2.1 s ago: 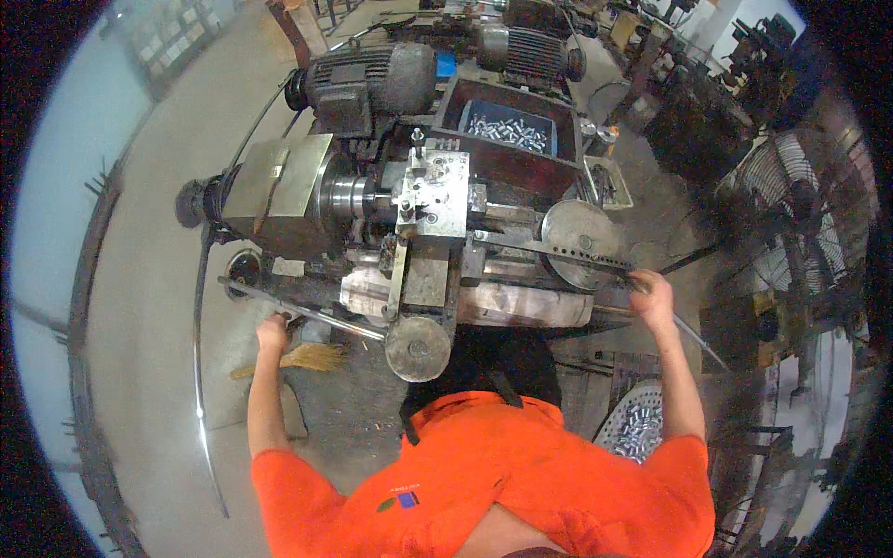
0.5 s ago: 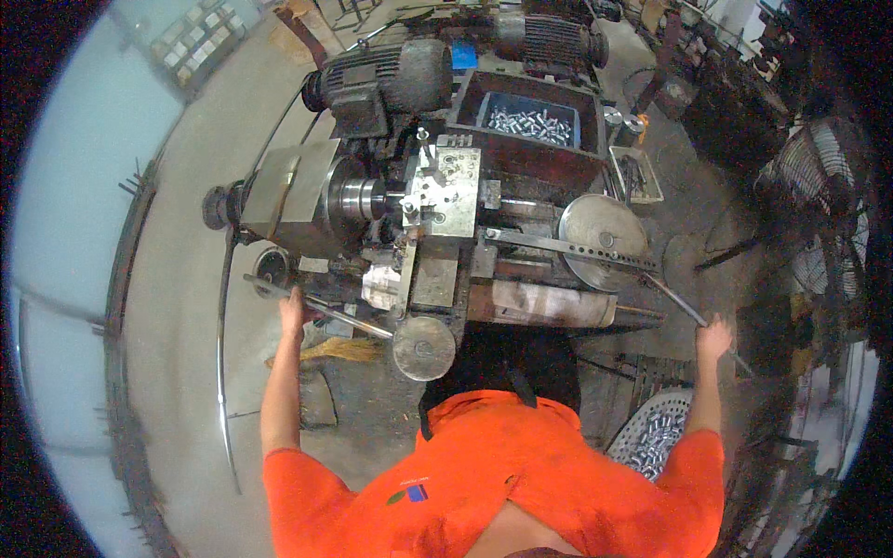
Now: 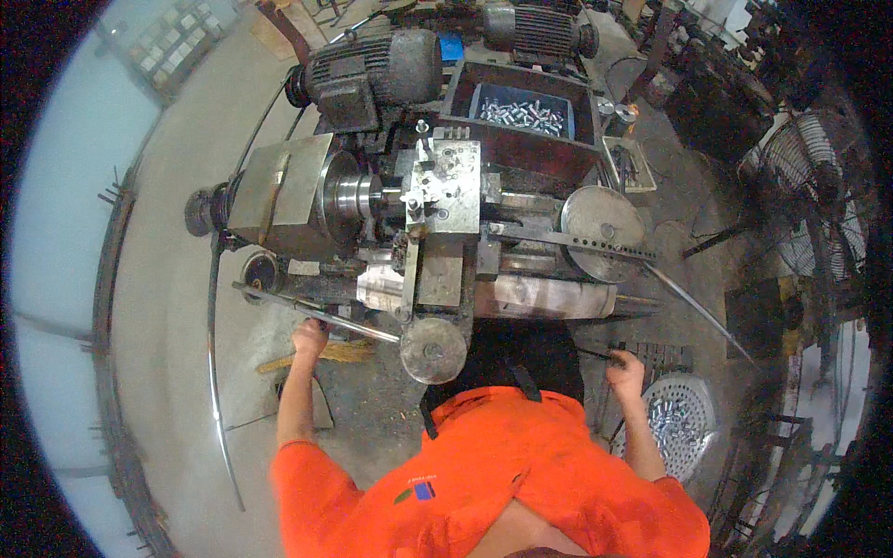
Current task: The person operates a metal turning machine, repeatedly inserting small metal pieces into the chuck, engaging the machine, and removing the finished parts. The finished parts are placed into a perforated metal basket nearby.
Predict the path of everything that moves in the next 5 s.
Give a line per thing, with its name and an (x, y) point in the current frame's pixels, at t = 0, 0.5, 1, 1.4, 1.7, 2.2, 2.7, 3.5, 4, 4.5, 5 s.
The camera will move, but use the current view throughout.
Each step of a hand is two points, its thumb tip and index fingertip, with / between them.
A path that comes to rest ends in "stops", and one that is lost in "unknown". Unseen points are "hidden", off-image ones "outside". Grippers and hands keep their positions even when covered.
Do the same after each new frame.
long curved steel lever: (212, 321) (212, 321) (209, 315) (209, 316) (213, 323) (227, 316) (233, 296) (242, 298) (250, 300) stops
small silver metal piece: (389, 194) (389, 194) (389, 194) (389, 194) (402, 178) (424, 151) hidden hidden hidden hidden hidden
left hand: (330, 324)/(317, 328) (334, 328)/(323, 323) (219, 356)/(211, 351) (218, 373)/(211, 383) (229, 373)/(220, 381) (262, 365)/(258, 370) (255, 352)/(254, 353) (361, 283)/(349, 270) (346, 278)/(337, 272) (460, 292)/(452, 301) (492, 320)/(479, 328)
right hand: (615, 366)/(617, 351) (568, 332)/(558, 302) (370, 555)/(393, 539) (421, 205)/(409, 194) (396, 206)/(394, 203) (433, 163)/(431, 154) (540, 151)/(537, 136) (693, 403)/(697, 391) (660, 407)/(664, 403) (509, 366)/(507, 338) (506, 359)/(507, 344)

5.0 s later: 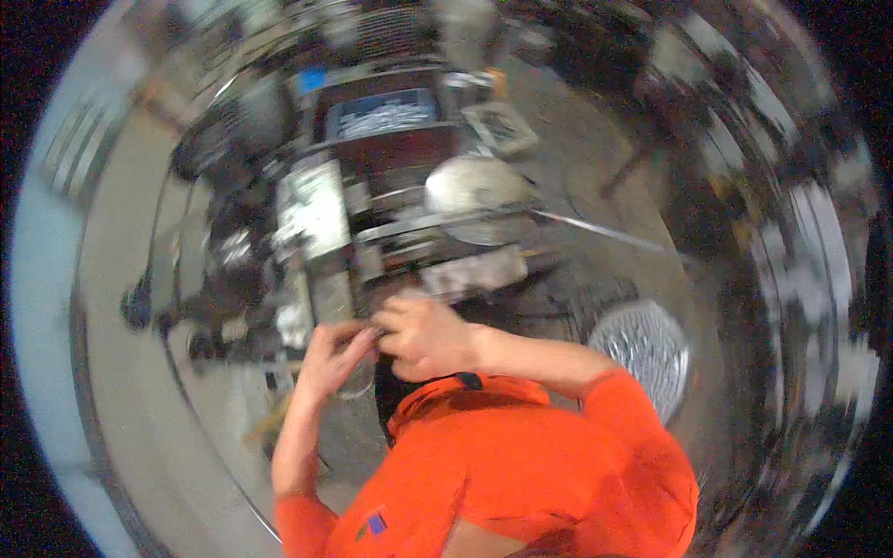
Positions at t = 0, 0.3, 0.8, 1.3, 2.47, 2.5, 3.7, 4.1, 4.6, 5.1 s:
long curved steel lever: (181, 384) (181, 384) (199, 432) (174, 429) stops
steel feed lever with large disc: (603, 230) (603, 230) (603, 230) hidden (619, 232) (620, 236) (607, 248) (620, 232) stops
metal tool carriage block: (314, 209) (314, 209) (314, 209) (314, 209) (304, 223) stops
small silver metal piece: (380, 332) (321, 342) (254, 252) hidden (258, 252) stops
left hand: (369, 330)/(368, 342) (319, 361)/(317, 351) (248, 482)/(241, 488) (201, 489)/(197, 491) (233, 384)/(235, 388) (222, 382)/(229, 387) (223, 367)/(236, 372) (259, 391)/(256, 395) (289, 392)/(277, 393) (241, 416)/(232, 411)
right hand: (400, 361)/(392, 347) (359, 351)/(341, 342) (272, 257)/(271, 251) (267, 258)/(273, 251) (625, 250)/(629, 238) (627, 255)/(632, 245) (620, 265)/(625, 247) (565, 292)/(571, 260) (537, 321)/(530, 306) (331, 245)/(310, 229)

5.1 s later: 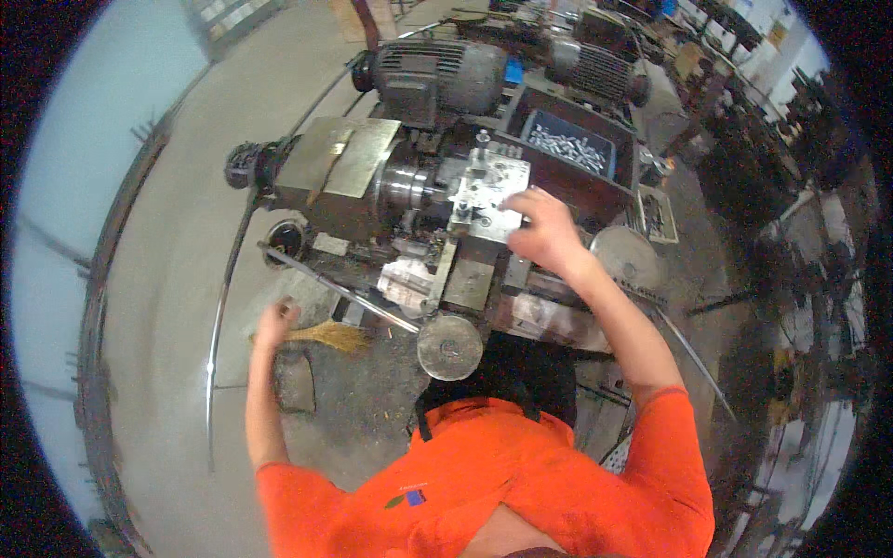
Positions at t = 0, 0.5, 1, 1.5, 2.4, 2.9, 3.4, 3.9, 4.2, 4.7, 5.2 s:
long curved steel lever: (226, 286) (249, 290) (251, 262) (247, 262) (239, 251) (230, 258) hidden hidden hidden (247, 294) (250, 304)
small silver metal piece: hidden hidden hidden hidden hidden hidden (503, 330) (501, 323) (502, 328) (434, 196) (430, 195)
left hand: (292, 313)/(285, 303) (252, 359)/(240, 366) (260, 314)/(250, 316) (253, 309)/(249, 304) (242, 290)/(237, 288) (236, 296)/(230, 294) (473, 298)/(468, 301) (492, 316)/(484, 319) (497, 330)/(487, 328) (247, 351)/(232, 341) (262, 367)/(253, 372)
right hand: (515, 236)/(505, 210) (427, 217)/(431, 205) (561, 197)/(561, 189) (644, 282)/(643, 262) (619, 445)/(626, 444) (611, 450)/(617, 450) (503, 369)/(507, 353) (501, 366)/(506, 354) (506, 368)/(499, 354) (450, 226)/(444, 214) (441, 214)/(435, 204)

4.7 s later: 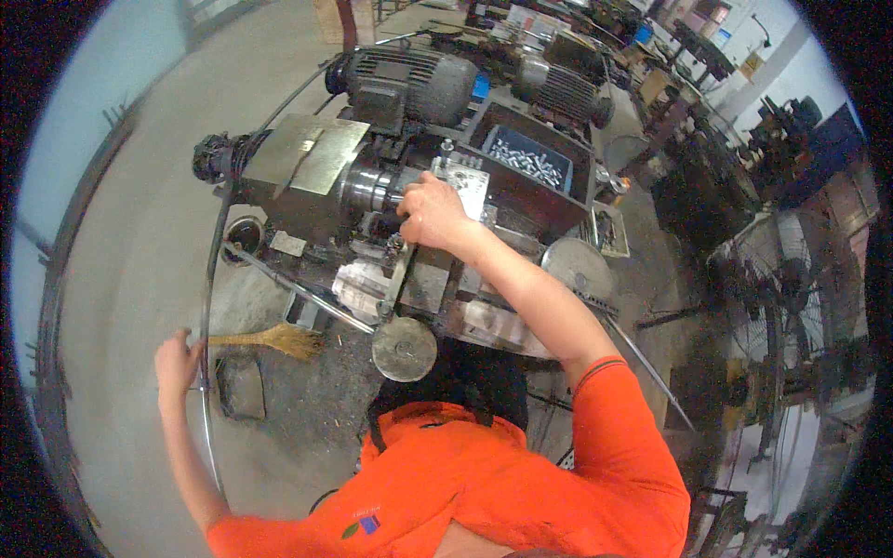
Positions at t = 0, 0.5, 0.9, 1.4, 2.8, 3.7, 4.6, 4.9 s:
long curved steel lever: (208, 286) (209, 297) (168, 281) (184, 306) (187, 273) stops
steel feed lever with large disc: (652, 371) (652, 371) hidden hidden (618, 391) (605, 397) (651, 373) (651, 373)
metal tool carriage block: (460, 194) (460, 194) hidden hidden (448, 204) (441, 204) (455, 203) (455, 203)
left hand: (204, 345)/(190, 333) (218, 363)/(208, 369) (151, 333)/(147, 333) (178, 342)/(174, 345) (250, 261)/(255, 274) (260, 260)/(261, 274) (306, 318)/(293, 314) (300, 320)/(287, 315)
right hand: (413, 230)/(408, 219) (404, 219)/(398, 209) (406, 210)/(409, 204) (406, 203)/(406, 195) (615, 413)/(621, 413) (605, 420)/(611, 412) (566, 397)/(568, 384) (582, 324)/(582, 306)

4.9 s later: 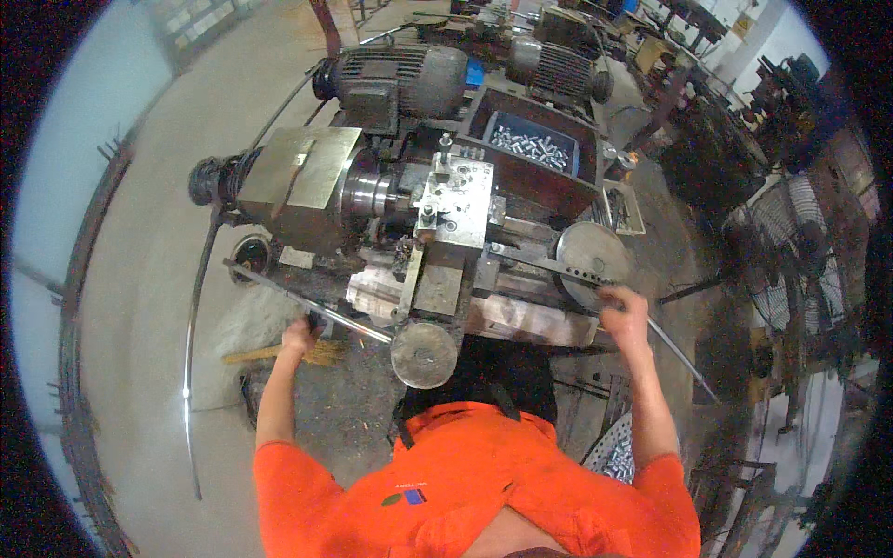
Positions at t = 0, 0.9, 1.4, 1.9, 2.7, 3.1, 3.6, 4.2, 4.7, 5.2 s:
long curved steel lever: (194, 300) (185, 318) (223, 288) (222, 280) (270, 284) (270, 284) (270, 284) (270, 284) (218, 313) (224, 326)
small silver metal piece: hidden hidden hidden hidden hidden hidden (550, 345) (497, 328) (405, 204) (407, 204)
left hand: (318, 329)/(305, 325) (174, 351)/(180, 366) (219, 362)/(220, 377) (227, 357)/(222, 374) (360, 281)/(350, 274) (355, 279)/(348, 273) (475, 318)/(474, 318) (494, 324)/(480, 330) (238, 341)/(222, 325) (233, 379)/(222, 379)
right hand: (603, 311)/(602, 292) (397, 219)/(404, 208) (398, 221)/(405, 208) (528, 189)/(524, 170) (656, 431)/(660, 425) (621, 437)/(626, 437) (556, 383)/(547, 363) (502, 356)/(495, 339) (425, 227)/(418, 218) (412, 217)/(409, 210)

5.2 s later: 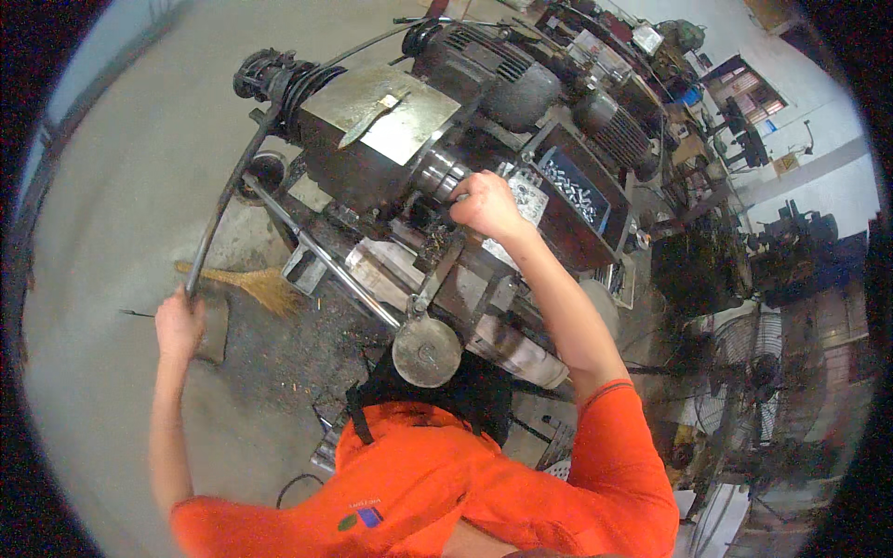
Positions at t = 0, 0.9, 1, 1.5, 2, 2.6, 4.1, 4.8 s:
long curved steel lever: (207, 240) (181, 201) (181, 201) (181, 201) (181, 201) (181, 201) (195, 193) (220, 185)
steel feed lever with large disc: (627, 422) (627, 422) (627, 422) (605, 427) (545, 440) (591, 429) (627, 423) (627, 423)
left hand: (193, 302)/(180, 297) (288, 279)/(285, 264) (277, 269)/(279, 256) (264, 210)/(261, 219) (284, 205)/(283, 211) (280, 210)/(275, 223) (213, 227)/(207, 217) (190, 287)/(176, 303)
right hand: (459, 210)/(457, 201) (590, 337)/(592, 319) (604, 367)/(607, 350) (595, 443)/(604, 443) (512, 460)/(508, 454) (580, 454)/(586, 449) (507, 244)/(505, 221) (440, 202)/(443, 192)

